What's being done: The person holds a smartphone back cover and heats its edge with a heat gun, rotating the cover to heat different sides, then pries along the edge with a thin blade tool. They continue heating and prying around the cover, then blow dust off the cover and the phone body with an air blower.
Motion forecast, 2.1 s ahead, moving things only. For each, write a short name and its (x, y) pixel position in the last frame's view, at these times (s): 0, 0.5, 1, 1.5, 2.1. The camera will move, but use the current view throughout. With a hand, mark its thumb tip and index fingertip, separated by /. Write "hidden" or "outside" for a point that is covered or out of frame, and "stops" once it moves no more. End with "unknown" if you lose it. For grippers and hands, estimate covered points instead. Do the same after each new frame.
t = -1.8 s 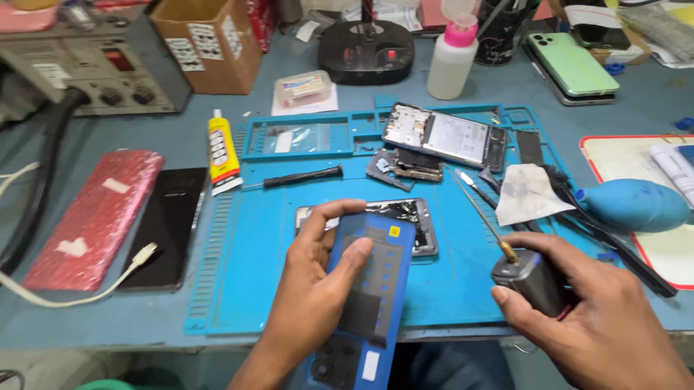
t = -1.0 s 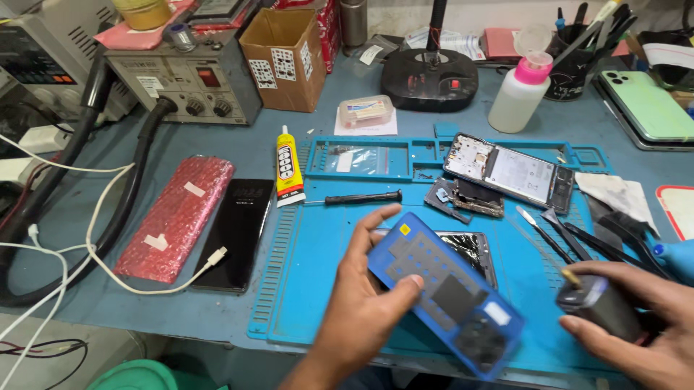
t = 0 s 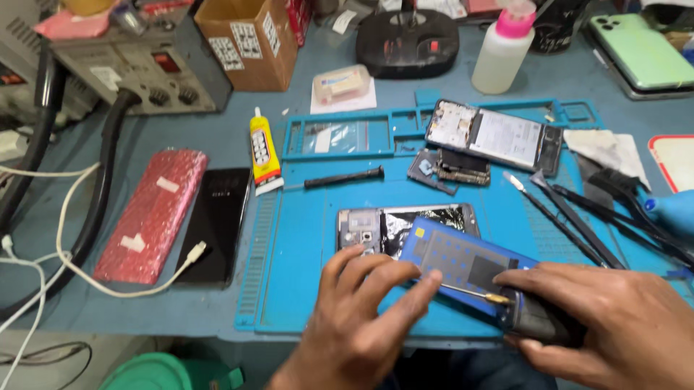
dark handheld tool with thin metal rod: (539, 316) (559, 309) (639, 291) (601, 239) (576, 214)
left hand: (407, 318)/(430, 281) (401, 284)/(396, 284) (324, 307)/(322, 295) outside/(215, 355) (386, 285)/(389, 183)
right hand: (525, 343)/(507, 278) (541, 343)/(518, 270) (593, 313)/(601, 255) (578, 247)/(590, 213) (559, 228)/(576, 169)

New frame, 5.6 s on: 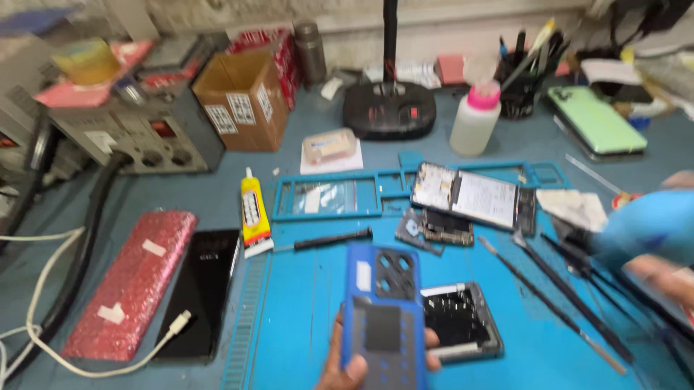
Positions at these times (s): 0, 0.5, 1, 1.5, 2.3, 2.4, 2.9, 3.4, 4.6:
blue phone back cover: (383, 323) (400, 328) (408, 348) (411, 351) (412, 354) (414, 353) (413, 355) (407, 356) (371, 340)
light blue rubber air blower: (653, 225) (538, 251) (506, 249) (533, 254) (553, 249) (549, 255) (540, 270) (534, 266) (507, 259)
left hand: (362, 359)/(380, 287) (356, 343)/(389, 272) (365, 359)/(392, 290) (373, 371)/(391, 289) (373, 385)/(394, 295) (373, 385)/(394, 297) (374, 385)/(393, 297) (367, 370)/(388, 297) (341, 343)/(362, 272)
right hand: (613, 258)/(660, 203) (508, 284)/(529, 196) (473, 298)/(494, 174) (493, 256)/(495, 207) (522, 265)/(519, 240) (522, 266)/(514, 244) (491, 274)/(509, 231) (500, 285)/(524, 230) (468, 295)/(503, 216)

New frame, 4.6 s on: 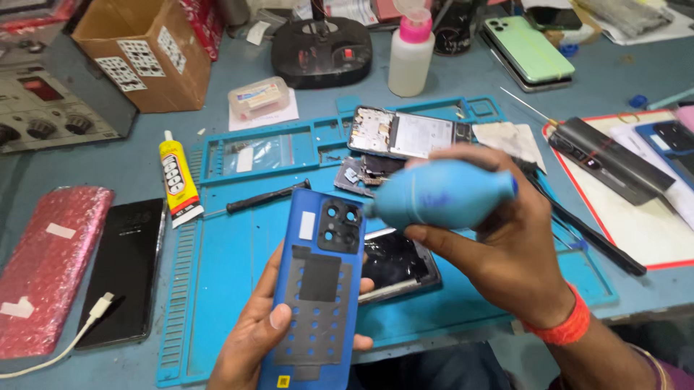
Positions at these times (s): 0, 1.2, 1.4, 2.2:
blue phone back cover: (316, 292) (337, 289) (338, 288) (242, 272)
light blue rubber air blower: (442, 195) (477, 183) (465, 216) (403, 242)
left hand: (283, 300)/(307, 229) (310, 308)/(328, 223) (313, 309)/(330, 223) (214, 285)/(239, 222)
right hand: (409, 235)/(437, 152) (430, 194)/(438, 170) (425, 222)/(428, 203) (380, 262)/(376, 224)

